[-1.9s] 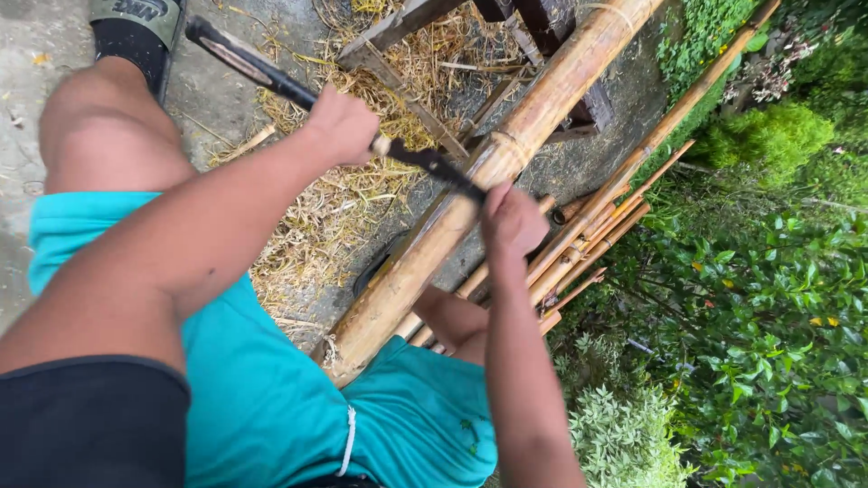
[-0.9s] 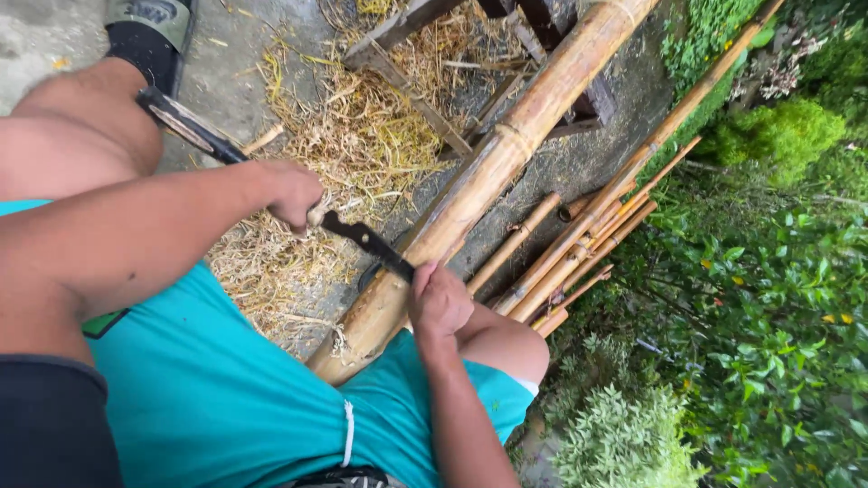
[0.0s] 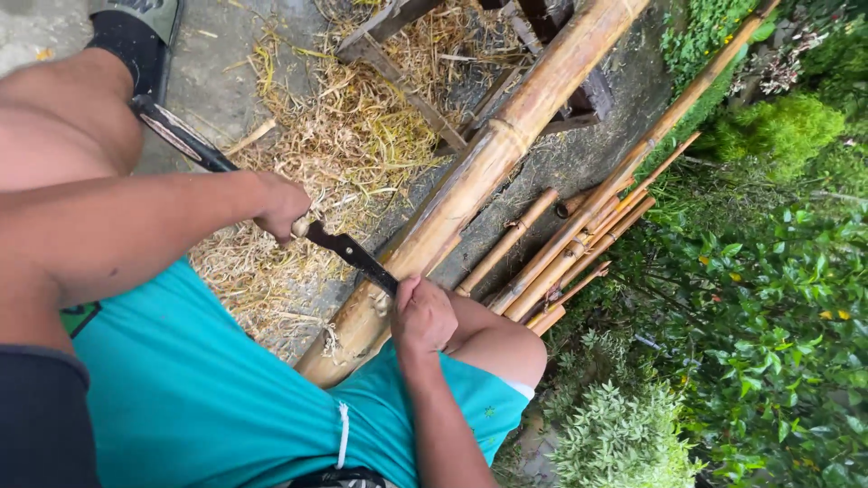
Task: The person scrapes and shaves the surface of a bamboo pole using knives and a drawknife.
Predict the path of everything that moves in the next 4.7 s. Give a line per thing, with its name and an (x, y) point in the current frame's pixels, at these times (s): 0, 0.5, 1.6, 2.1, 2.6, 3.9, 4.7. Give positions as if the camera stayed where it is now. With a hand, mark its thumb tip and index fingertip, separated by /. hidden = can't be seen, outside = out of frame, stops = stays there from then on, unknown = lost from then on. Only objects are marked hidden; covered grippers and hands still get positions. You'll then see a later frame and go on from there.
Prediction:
long black-handled knife: (239, 174) (296, 117) (288, 133) (266, 182) (272, 175) (259, 178) (239, 200)
left hand: (281, 245)/(283, 229) (345, 163)/(341, 158) (320, 187)/(314, 184) (300, 225)/(295, 222) (309, 228)/(304, 218) (288, 233)/(283, 223) (258, 263)/(263, 246)
right hand: (414, 273)/(413, 293) (491, 179)/(491, 205) (458, 250)/(454, 269) (438, 284)/(438, 296) (433, 286)/(434, 303) (409, 303)/(410, 321) (387, 321)/(385, 339)

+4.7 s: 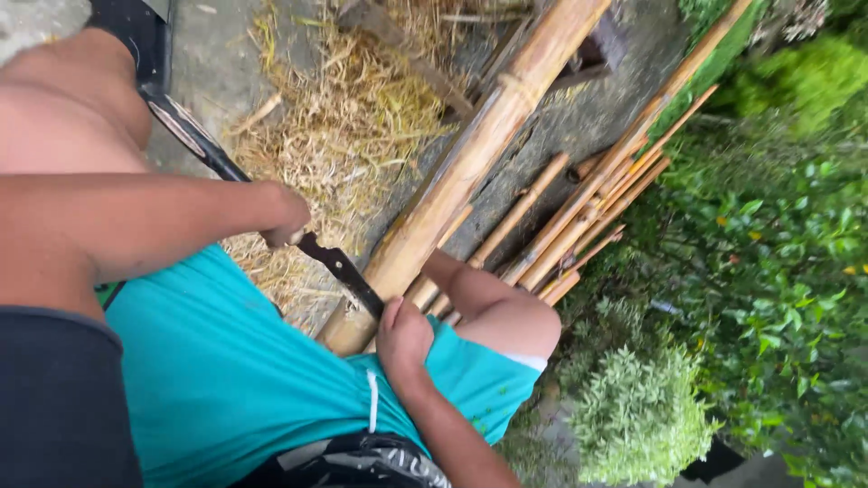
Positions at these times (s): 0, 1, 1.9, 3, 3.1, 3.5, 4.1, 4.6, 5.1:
long black-handled knife: (245, 183) (299, 108) (251, 174) (297, 122) (264, 151) (263, 151) (255, 167) (243, 157) (274, 121)
left hand: (271, 244)/(274, 228) (332, 161)/(325, 153) (291, 227)/(288, 220) (329, 179)/(325, 170) (301, 211)/(297, 199) (292, 211)/(289, 204) (283, 225)/(277, 215) (287, 216)/(286, 200) (414, 189)/(357, 160)
right hand: (400, 290)/(400, 307) (467, 205)/(467, 228) (423, 268)/(423, 286) (465, 225)/(464, 244) (427, 262)/(428, 271) (420, 266)/(422, 280) (405, 284)/(403, 297) (408, 261)/(407, 278) (482, 170)/(465, 196)

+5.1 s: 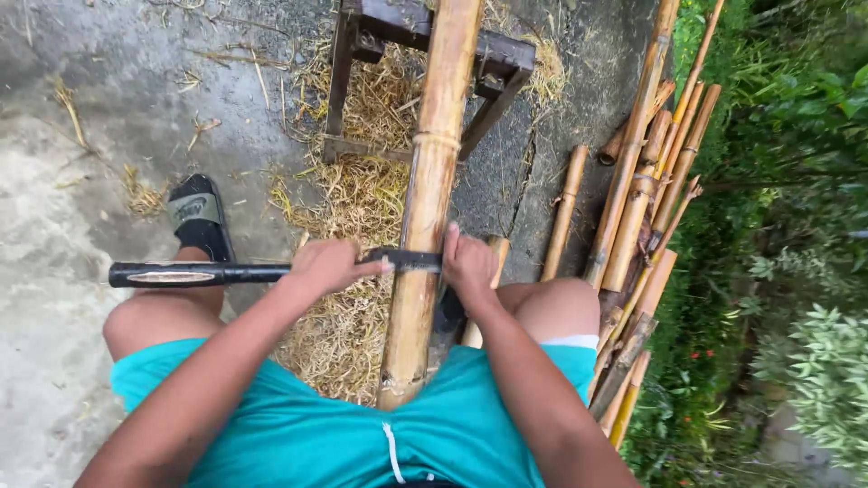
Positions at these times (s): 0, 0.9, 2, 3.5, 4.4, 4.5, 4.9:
long black-handled knife: (271, 274) (301, 226) (292, 229) (295, 242) (298, 152) (286, 184) (311, 126)
left hand: (391, 273)/(344, 271) (426, 206)/(394, 224) (417, 206)/(387, 230) (414, 207)/(388, 232) (423, 150)/(398, 171) (421, 171)/(394, 189) (432, 120)/(409, 141)
right hand: (452, 228)/(455, 254) (451, 207)/(448, 228) (443, 209)/(444, 231) (442, 209)/(443, 232) (449, 161)/(444, 188) (444, 182)/(440, 207) (466, 131)/(459, 155)

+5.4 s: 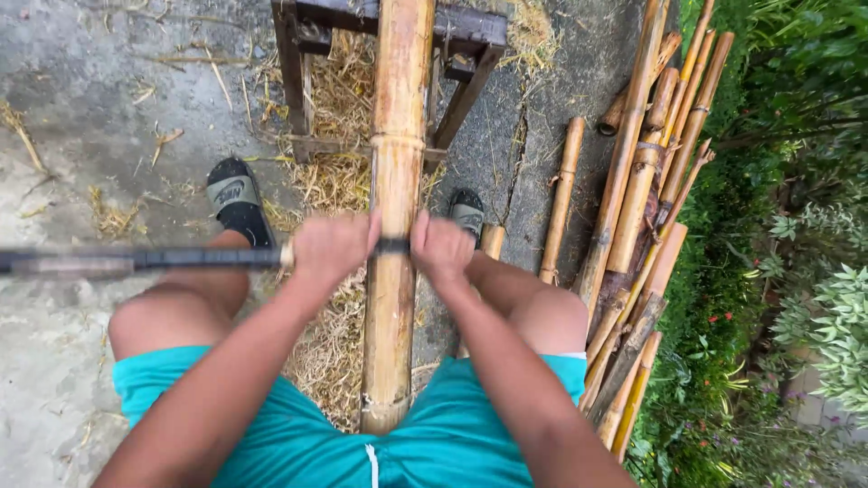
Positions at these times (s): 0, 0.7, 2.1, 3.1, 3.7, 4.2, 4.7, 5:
long black-handled knife: (224, 259) (243, 303) (234, 185) (260, 102) (239, 239) (249, 184) (260, 169) (271, 100)
left hand: (377, 217)/(356, 235) (395, 274)/(371, 287) (389, 163)/(367, 180) (409, 90)/(381, 114) (391, 206)/(369, 220) (398, 185)/(378, 198) (408, 161)/(380, 181) (418, 109)/(394, 130)
right hand: (423, 214)/(426, 235) (425, 270)/(428, 287) (433, 169)/(434, 192) (446, 106)/(440, 128) (428, 203)/(430, 227) (438, 189)/(436, 208) (447, 167)/(444, 191) (452, 129)/(444, 149)

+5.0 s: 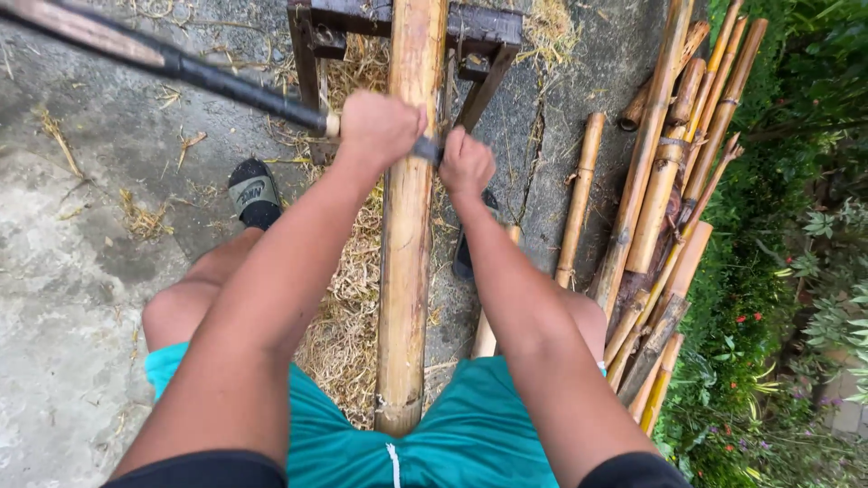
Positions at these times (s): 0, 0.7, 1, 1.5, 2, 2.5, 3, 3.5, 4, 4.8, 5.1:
long black-handled knife: (274, 104) (270, 136) (279, 108) (270, 276) (279, 162) (272, 257) (270, 248) (285, 149) (263, 307) (272, 254) (269, 348)
left hand: (424, 109)/(399, 131) (422, 139)/(397, 156) (419, 120)/(404, 132) (409, 263)/(396, 271) (421, 163)/(402, 174) (412, 251)/(398, 257) (416, 246)/(396, 254) (427, 157)/(402, 173) (407, 289)/(383, 303) (410, 237)/(390, 250) (407, 338)/(384, 347)
right hand: (459, 127)/(452, 147) (455, 148)/(451, 167) (458, 137)/(453, 153) (447, 265)/(448, 285) (449, 177)/(451, 185) (443, 254)/(445, 262) (445, 251)/(443, 266) (457, 178)/(457, 186) (441, 295)/(443, 311) (449, 237)/(450, 251) (437, 333)/(441, 343)

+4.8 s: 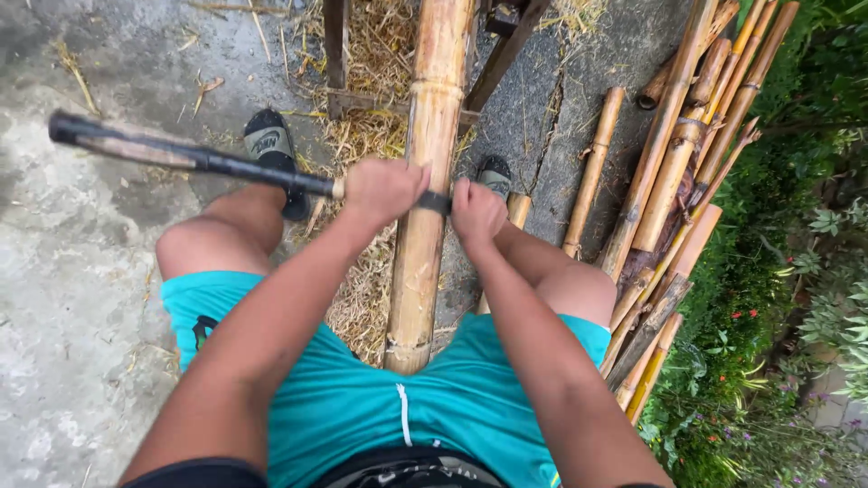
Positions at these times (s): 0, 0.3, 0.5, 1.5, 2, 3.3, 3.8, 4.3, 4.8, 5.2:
long black-handled knife: (287, 179) (278, 273) (287, 222) (300, 232) (295, 223) (302, 261) (299, 272) (296, 265) (298, 253) (296, 253)
left hand: (429, 170)/(407, 183) (417, 272)/(393, 280) (426, 216)/(402, 226) (425, 249)/(411, 255) (424, 228)/(404, 235) (414, 277)/(398, 285) (416, 272)/(398, 282) (429, 274)/(398, 278) stops
right hand: (464, 182)/(463, 198) (443, 279)/(446, 291) (460, 223)/(461, 238) (453, 264)/(452, 273) (451, 241)/(450, 250) (451, 265)/(453, 281) (452, 279)/(453, 291) (451, 271)/(449, 291) (452, 268)/(446, 292) (449, 268)/(442, 287)

